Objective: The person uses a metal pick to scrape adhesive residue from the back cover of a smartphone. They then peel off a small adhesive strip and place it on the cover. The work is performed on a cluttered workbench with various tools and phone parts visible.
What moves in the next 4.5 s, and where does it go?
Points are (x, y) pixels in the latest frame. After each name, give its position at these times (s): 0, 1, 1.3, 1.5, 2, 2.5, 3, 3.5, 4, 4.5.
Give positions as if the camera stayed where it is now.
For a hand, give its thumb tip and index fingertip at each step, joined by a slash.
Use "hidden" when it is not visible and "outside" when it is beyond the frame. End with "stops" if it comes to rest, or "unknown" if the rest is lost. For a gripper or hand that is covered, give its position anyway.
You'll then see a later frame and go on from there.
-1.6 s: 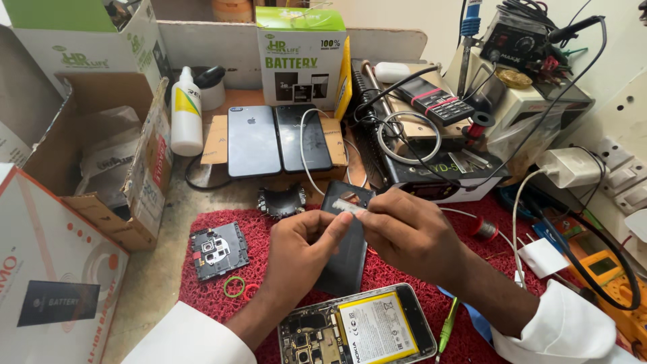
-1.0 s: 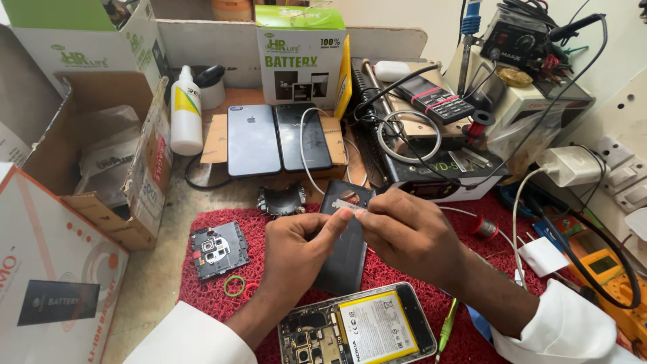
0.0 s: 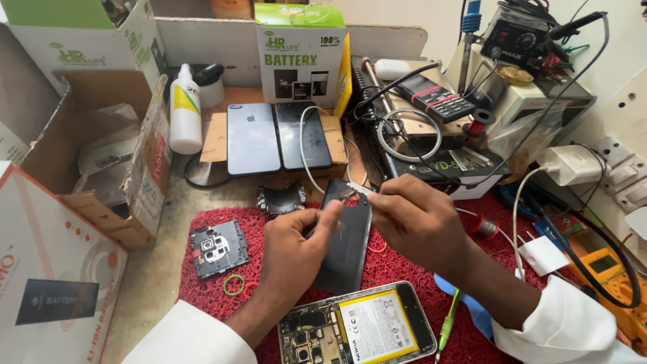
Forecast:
small silver razor blade: (361, 189) (346, 209) (344, 208) (344, 207) (345, 207) (346, 206) (347, 205) (351, 201) (361, 188) (346, 209)
left hand: (338, 209)/(337, 229) (342, 224)/(352, 224) (344, 220)/(350, 218) (344, 219)/(349, 217) (342, 220)/(349, 217) (344, 220)/(348, 218) (345, 217)/(350, 223) (346, 214)/(339, 242) (335, 215)/(343, 213) (343, 221)/(348, 220)
right hand: (369, 209)/(371, 198) (359, 227)/(357, 216) (359, 228)/(357, 216) (359, 226)/(357, 214) (359, 226)/(358, 215) (361, 225)/(359, 214) (361, 224)/(360, 213) (364, 219)/(366, 208) (370, 207)/(373, 197) (362, 227)/(359, 216)

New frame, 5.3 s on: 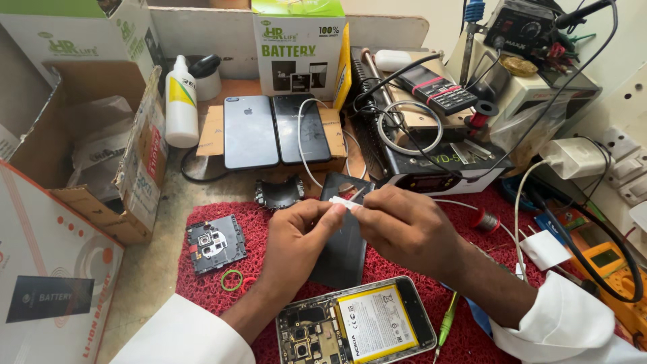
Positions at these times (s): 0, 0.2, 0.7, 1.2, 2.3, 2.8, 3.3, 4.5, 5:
small silver razor blade: (344, 202) (344, 203) (343, 201) (343, 202) (348, 197) (371, 191) (354, 206) stops
metal tweezers: (348, 200) (350, 200) (349, 200) (349, 201) hidden (340, 213) (344, 204) hidden hidden
right hand: (360, 221)/(357, 209) (359, 222)/(354, 210) (359, 220)/(355, 209) (358, 220)/(355, 210) (366, 209)/(365, 197) (379, 208)/(387, 199) (366, 224)/(371, 213) stops

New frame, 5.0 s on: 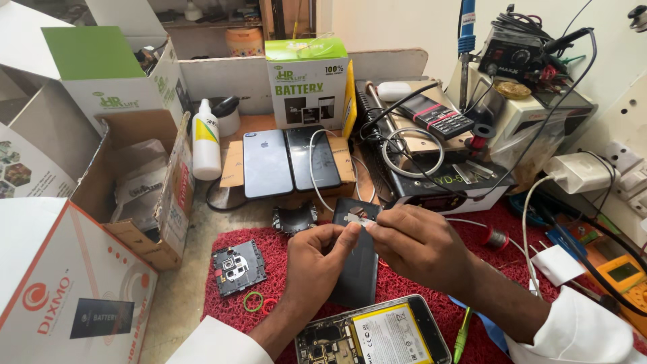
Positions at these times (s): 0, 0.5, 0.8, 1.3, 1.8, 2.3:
small silver razor blade: (360, 219) (376, 204) (400, 188) (434, 167) (446, 171) (449, 172)
right hand: (369, 239)/(370, 227) (380, 219)/(386, 210) (404, 191)/(406, 183) (448, 164)/(446, 158) (465, 170)/(456, 165) (448, 168)/(452, 158)

